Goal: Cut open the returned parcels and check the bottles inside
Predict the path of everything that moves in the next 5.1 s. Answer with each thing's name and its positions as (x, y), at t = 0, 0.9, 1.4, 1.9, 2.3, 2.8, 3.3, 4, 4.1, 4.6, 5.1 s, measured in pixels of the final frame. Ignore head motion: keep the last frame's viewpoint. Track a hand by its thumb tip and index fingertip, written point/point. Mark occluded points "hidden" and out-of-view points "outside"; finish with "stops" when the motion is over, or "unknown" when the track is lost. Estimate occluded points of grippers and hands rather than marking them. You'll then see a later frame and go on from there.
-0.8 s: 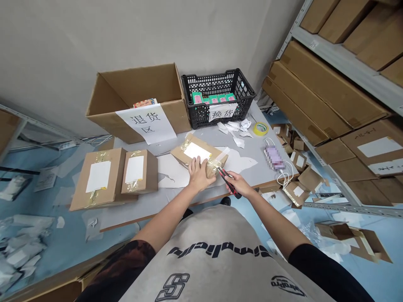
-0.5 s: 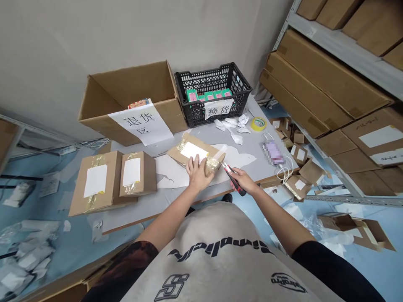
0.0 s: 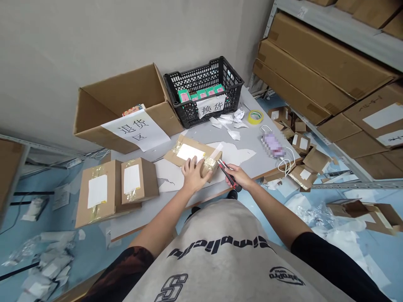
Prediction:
red and black utility knife: (229, 175) (230, 172) (230, 171) (229, 170) (227, 173) (229, 171) (228, 165) (225, 161) (225, 160) (227, 159) (208, 143)
left hand: (209, 173)/(204, 161) (216, 163)/(211, 146) (217, 161)/(213, 147) (212, 159)/(212, 160) (209, 160)/(210, 163) (211, 164)/(212, 166) (205, 183)/(200, 158) (202, 188)/(200, 159) (203, 188)/(200, 159) (205, 185)/(202, 162) (183, 166)/(171, 159)
right hand: (224, 169)/(222, 170) (224, 166)/(222, 165) (225, 165)/(222, 164) (223, 164)/(220, 164) (218, 166)/(218, 168) (216, 169)/(218, 171) (215, 172)/(211, 170) (214, 166)/(214, 170) (216, 168)/(216, 172) (222, 152)/(224, 154) (201, 149)/(205, 145)

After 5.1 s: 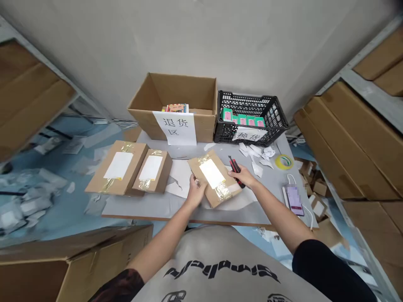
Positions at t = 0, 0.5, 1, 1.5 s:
flat taped cardboard parcel with white label: (214, 177) (217, 175) (205, 179) (207, 178)
red and black utility knife: (237, 172) (250, 164) (238, 195) (246, 193)
left hand: (204, 182)/(196, 170) (213, 162)/(211, 158) (230, 170)/(225, 169) (235, 173)/(228, 171)
right hand: (228, 174)/(232, 171) (243, 163)/(244, 160) (233, 191)/(236, 192) (242, 191)/(241, 187)

